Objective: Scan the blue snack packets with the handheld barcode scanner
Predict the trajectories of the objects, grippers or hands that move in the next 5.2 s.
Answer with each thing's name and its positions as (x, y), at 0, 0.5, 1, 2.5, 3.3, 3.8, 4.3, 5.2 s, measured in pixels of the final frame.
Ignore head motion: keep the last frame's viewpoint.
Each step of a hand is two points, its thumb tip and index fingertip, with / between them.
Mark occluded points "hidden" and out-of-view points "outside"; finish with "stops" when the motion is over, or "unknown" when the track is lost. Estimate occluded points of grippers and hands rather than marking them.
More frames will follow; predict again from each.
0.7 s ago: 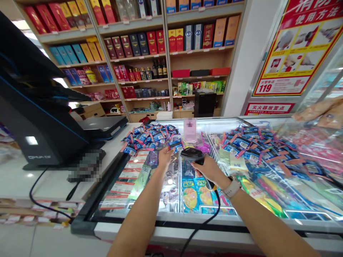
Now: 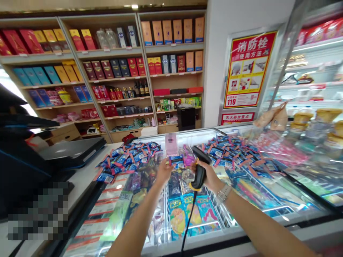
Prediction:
black handheld barcode scanner: (200, 167) (231, 159) (206, 160) (147, 180) (178, 172) (178, 172) (224, 154) (166, 173)
blue snack packet: (176, 163) (211, 146) hidden hidden hidden hidden hidden hidden
blue snack packet: hidden hidden hidden (131, 171) (157, 165) (158, 163) (207, 148) hidden
left hand: (178, 164)/(173, 159) (217, 152)/(214, 152) (174, 153)/(177, 151) (129, 169)/(126, 175) (156, 163)/(156, 167) (158, 163)/(157, 165) (207, 151)/(205, 150) (123, 176)/(125, 173)
right hand: (196, 160)/(196, 162) (231, 154)/(230, 153) (203, 154)/(203, 153) (142, 177)/(144, 175) (173, 179)/(178, 184) (173, 178)/(178, 185) (223, 150)/(222, 149) (161, 166)/(163, 167)

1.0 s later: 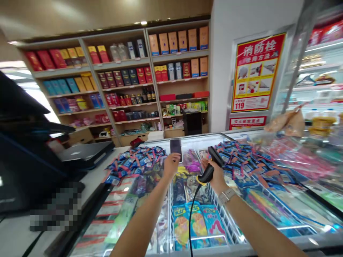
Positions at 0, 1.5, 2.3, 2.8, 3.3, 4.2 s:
black handheld barcode scanner: (211, 166) (150, 185) (180, 178) (181, 178) (229, 161) (169, 178)
blue snack packet: hidden (136, 176) (161, 170) (162, 168) (212, 154) hidden
left hand: (178, 158)/(180, 156) (133, 174)/(131, 179) (160, 168)/(160, 172) (161, 168)/(161, 170) (211, 157)/(210, 156) (128, 180)/(130, 177)
right hand: (207, 160)/(207, 159) (145, 181)/(148, 180) (175, 185)/(180, 190) (175, 184)/(181, 192) (228, 156)/(227, 155) (164, 171)/(166, 173)

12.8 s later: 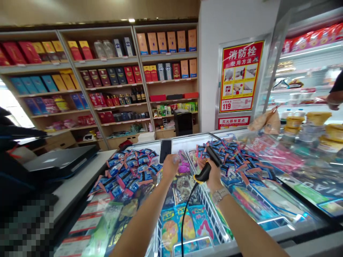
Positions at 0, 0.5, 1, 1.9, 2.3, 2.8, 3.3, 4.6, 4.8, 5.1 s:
black handheld barcode scanner: (208, 166) (161, 183) (170, 183) (157, 184) (157, 185) (202, 170) hidden (165, 186) (169, 183) (174, 173)
blue snack packet: hidden (145, 178) (158, 182) (142, 174) (143, 176) (185, 167) (200, 155) hidden hidden hidden
blue snack packet: hidden hidden hidden hidden hidden hidden hidden (154, 180) (155, 179) (144, 174)
left hand: (177, 160)/(178, 156) (147, 183)/(146, 172) (155, 181)/(155, 183) (140, 176)/(140, 182) (141, 176)/(141, 183) (186, 170)/(183, 169) (193, 162)/(196, 160) (151, 179)/(149, 187) (152, 177)/(150, 187) (141, 175)/(140, 185)
right hand: (206, 159)/(206, 160) (156, 175)/(157, 178) (164, 176)/(170, 176) (150, 191)/(156, 198) (150, 192)/(157, 198) (199, 161)/(199, 164) unknown

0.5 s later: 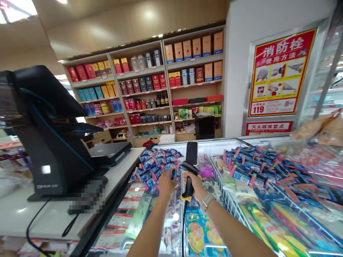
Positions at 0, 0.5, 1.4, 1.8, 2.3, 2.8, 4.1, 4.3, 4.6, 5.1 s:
black handheld barcode scanner: (189, 180) (199, 181) (188, 179) (188, 180) (234, 172) hidden (194, 182) (198, 180) (204, 172) (188, 180)
blue snack packet: (174, 173) (187, 178) (172, 169) (172, 171) (214, 168) (229, 158) hidden hidden hidden hidden
blue snack packet: hidden hidden hidden hidden hidden hidden (184, 175) (184, 174) (174, 169) (172, 173)
left hand: (175, 178)/(174, 168) (185, 176)/(183, 178) (170, 170)/(169, 176) (171, 170)/(170, 177) (215, 171)/(211, 170) (221, 165)/(224, 163) (182, 174)/(179, 181) (182, 172)/(180, 181) (172, 169)/(170, 178) (169, 171)/(168, 180)
right hand: (185, 171)/(185, 174) (192, 173)/(198, 175) (182, 185)/(188, 191) (181, 185)/(188, 192) (231, 163)/(230, 166) unknown

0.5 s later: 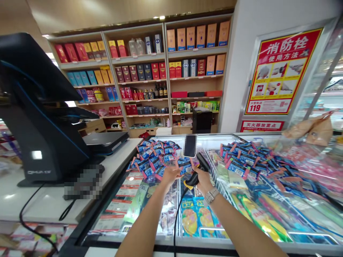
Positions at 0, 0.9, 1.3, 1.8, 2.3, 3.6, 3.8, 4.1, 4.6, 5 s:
black handheld barcode scanner: (197, 172) (187, 169) (187, 170) (230, 165) hidden (192, 173) (196, 171) (203, 163) (187, 171) (208, 168)
blue snack packet: (185, 168) (170, 160) (170, 161) (211, 160) (226, 152) hidden hidden hidden hidden hidden
blue snack packet: hidden hidden hidden hidden hidden (183, 166) (183, 165) (173, 160) (170, 163) (182, 166)
left hand: (183, 167)/(182, 169) (169, 161)/(168, 167) (169, 161)/(168, 167) (212, 163)/(208, 162) (218, 158)/(221, 156) (181, 164)/(177, 171) (181, 163)/(178, 172) (171, 160)/(168, 169) (168, 161)/(166, 170) (180, 165)/(178, 170)
right hand: (191, 164)/(196, 166) (181, 174)/(186, 181) (180, 174)/(187, 181) (229, 156)/(227, 159) unknown

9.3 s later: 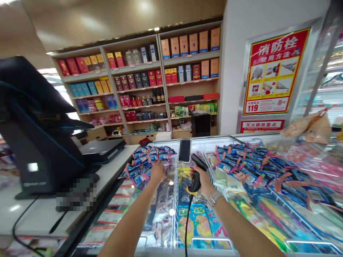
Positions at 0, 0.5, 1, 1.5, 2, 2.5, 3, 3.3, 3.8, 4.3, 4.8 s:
black handheld barcode scanner: (197, 174) (183, 178) (185, 179) (188, 179) (183, 177) (174, 180) (217, 174) (242, 171) (240, 170) (169, 175) (165, 178)
blue snack packet: hidden (163, 163) (172, 175) (175, 175) (160, 171) (159, 171) (197, 168) (223, 152) hidden hidden hidden
left hand: (165, 167)/(166, 161) (166, 168)/(166, 162) (172, 179)/(175, 174) (173, 173)/(170, 171) (161, 170)/(159, 174) (158, 170)/(157, 173) (195, 171)/(193, 169) (228, 162)/(226, 161) (214, 159)/(214, 155) (149, 172)/(148, 169) (149, 178)/(150, 176)
right hand: (193, 166)/(195, 169) (178, 172)/(181, 172) (178, 173)/(182, 173) (179, 174)/(185, 174) (176, 175)/(180, 181) (169, 184)/(175, 193) unknown

